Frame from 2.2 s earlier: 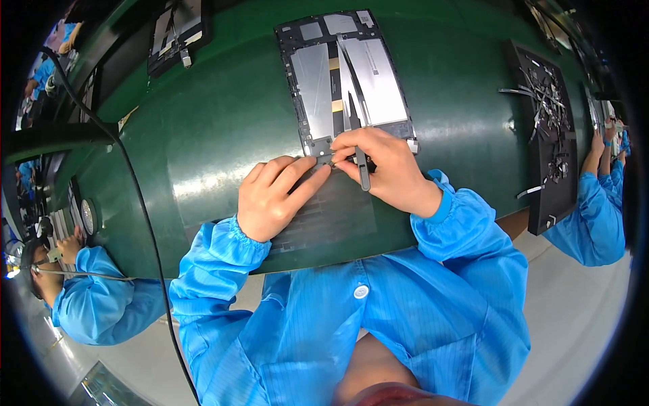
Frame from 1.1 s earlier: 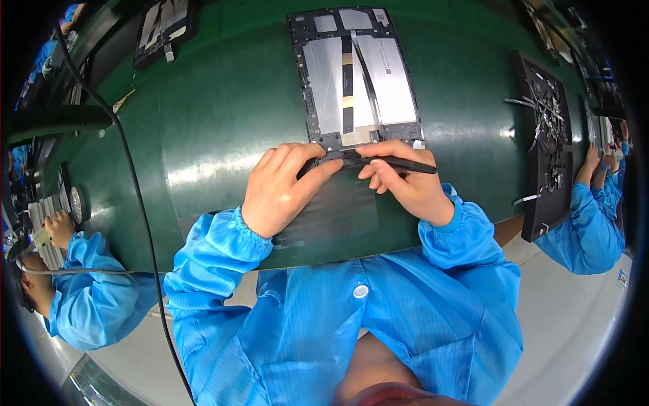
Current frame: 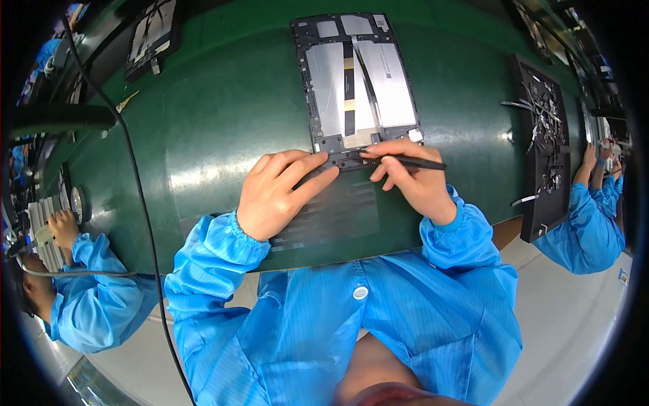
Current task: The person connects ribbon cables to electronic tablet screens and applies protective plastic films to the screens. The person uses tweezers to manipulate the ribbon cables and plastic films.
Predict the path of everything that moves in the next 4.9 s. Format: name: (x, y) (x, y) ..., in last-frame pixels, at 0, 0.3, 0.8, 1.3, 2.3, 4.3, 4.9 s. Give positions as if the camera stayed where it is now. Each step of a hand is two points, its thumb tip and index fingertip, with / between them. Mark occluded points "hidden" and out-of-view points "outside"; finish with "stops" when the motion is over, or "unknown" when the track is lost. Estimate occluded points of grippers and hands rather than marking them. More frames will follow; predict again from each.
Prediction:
black tweezers: (406, 160) (386, 174) (424, 145) (397, 181) (385, 119) (362, 121) (394, 119)
small black film strip: hidden hidden hidden (366, 200) (355, 164) stops
left hand: (308, 189)/(331, 169) (308, 188)/(328, 170) (310, 183)/(329, 169) (330, 229)/(357, 218) (320, 205)/(339, 190) (315, 181)/(326, 171) (309, 185)/(338, 171)
right hand: (382, 162)/(369, 151) (365, 177)/(353, 163) (405, 148)/(389, 137) (379, 191)/(387, 179) (369, 123)/(373, 121) (342, 125)/(350, 125) (380, 115)/(384, 114)

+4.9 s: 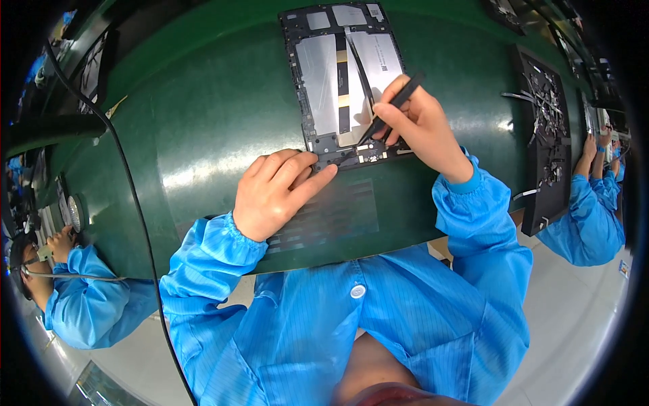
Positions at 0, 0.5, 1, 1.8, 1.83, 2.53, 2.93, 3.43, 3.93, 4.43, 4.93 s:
tablet screen assembly: (348, 80) (347, 80) (346, 81) (343, 79) (343, 79) (340, 81) (345, 75) outside outside stops
tablet screen assembly: (504, 14) (504, 14) (504, 14) (504, 14) (504, 14) (504, 14) (504, 14) (504, 14) outside outside (374, 67)
black tweezers: (389, 110) (386, 115) (385, 116) (382, 117) (382, 117) (405, 102) (450, 62) (489, 33) (481, 10) (467, 29) (437, 83)
left hand: (300, 182)/(330, 166) (299, 179)/(329, 166) (302, 176)/(333, 165) (313, 178)/(348, 160) (314, 178)/(349, 160) (283, 180)/(315, 165) (346, 165)/(374, 137) (254, 4)/outside (408, 2)/outside outside (333, 146)/(301, 78)
right hand: (375, 106)/(378, 105) (368, 120)/(374, 116) (367, 121)/(375, 118) (362, 123)/(375, 120) (361, 123)/(375, 120) (393, 94)/(395, 94) (443, 49)/(421, 42) (479, 24)/(492, 21) (475, 3)/(489, 6) (456, 15)/(463, 12) (416, 77)/(422, 59)

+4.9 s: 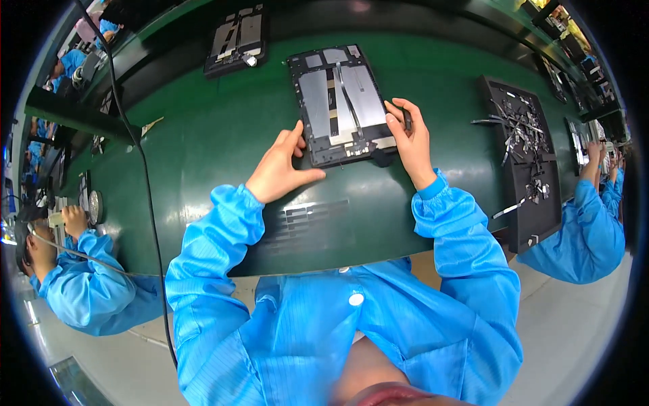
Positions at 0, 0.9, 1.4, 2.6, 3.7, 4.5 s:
tablet screen assembly: (341, 105) (329, 111) (328, 118) stops
black tweezers: (407, 119) (401, 121) (408, 122) (338, 163) (338, 166) (339, 170)
left hand: (321, 174)/(299, 120) (304, 179)/(290, 127) (318, 207)/(331, 181) (310, 191)/(308, 182) (296, 197)/(308, 180) (296, 205)/(317, 184)
right hand: (387, 115)/(394, 101) (381, 113)/(387, 103) (386, 118)/(392, 103) (326, 180)/(316, 160) stops

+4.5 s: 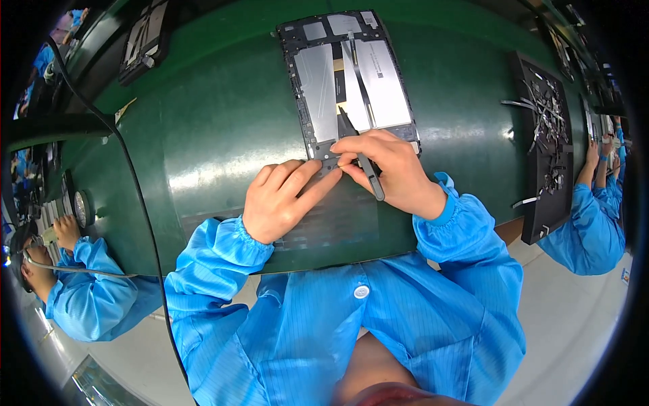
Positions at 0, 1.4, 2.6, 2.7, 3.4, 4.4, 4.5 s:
black tweezers: (362, 155) (400, 159) (398, 176) (396, 177) (410, 155) (346, 119) (349, 120)
small black film strip: hidden hidden (365, 194) (365, 194) (369, 192) (339, 165) (342, 165)
right hand: (347, 169)/(336, 147) (377, 162)/(371, 154) (384, 181)/(377, 175) (381, 182)/(379, 176) (396, 152)/(395, 151) (328, 119)/(335, 126) (331, 120)/(338, 126)

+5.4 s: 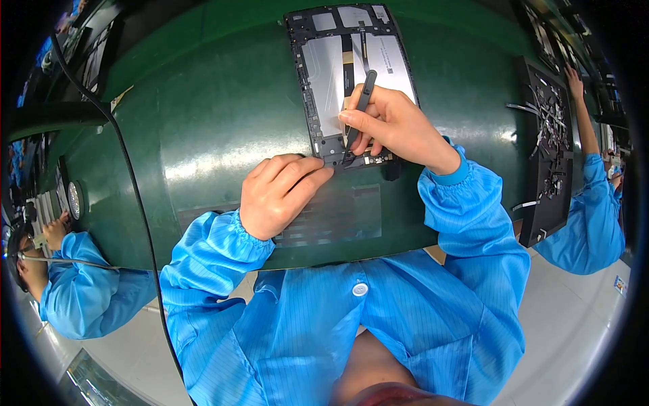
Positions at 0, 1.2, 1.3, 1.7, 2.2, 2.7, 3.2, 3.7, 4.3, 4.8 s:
tablet screen assembly: (352, 81) (357, 81) (357, 81) (356, 80) (349, 81) (360, 81) (365, 82) outside outside outside
black tweezers: hidden (392, 120) (392, 120) (390, 118) (391, 119) (396, 117) (405, 105) (421, 80) (410, 79) (416, 76)
left hand: (311, 184)/(325, 170) (307, 184)/(334, 170) (308, 184)/(336, 170) (309, 184)/(339, 166) (324, 179)/(350, 163) (305, 178)/(326, 161) (335, 177)/(355, 149) (289, 9)/outside (301, 54)/(298, 26) (305, 44)/(303, 21)

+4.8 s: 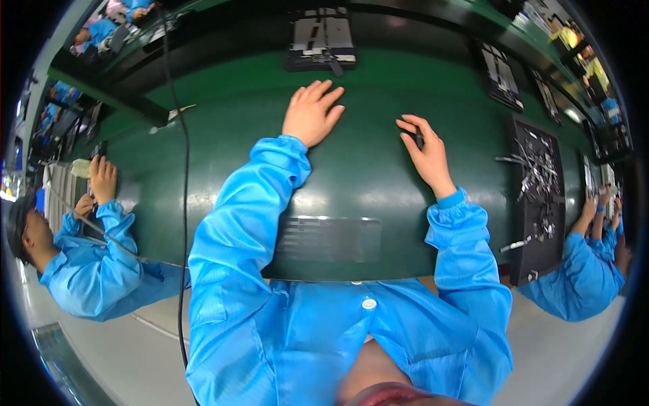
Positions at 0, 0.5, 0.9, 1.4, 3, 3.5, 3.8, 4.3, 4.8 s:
tablet screen assembly: (501, 76) (501, 76) (501, 76) (501, 76) (501, 76) (501, 76) (501, 76) (501, 76) (462, 53)
black tweezers: (419, 138) (420, 140) (420, 140) (426, 142) (429, 136) (427, 132) (427, 130) (433, 126) (482, 93)
left hand: (339, 107)/(339, 88) (340, 109)/(341, 93) (338, 108)/(340, 94) (341, 108)/(343, 94) (346, 101)/(348, 89) (345, 100)/(347, 87) (346, 98)/(347, 86) (345, 102)/(347, 88) (408, 88)/(416, 75)
right hand: (404, 135)/(405, 117) (406, 137)/(408, 120) (406, 138)/(408, 121) (409, 140)/(409, 122) (416, 132)/(413, 114) (416, 131)/(413, 114) (416, 129)/(413, 112) (422, 128)/(425, 108) (474, 86)/(487, 79)

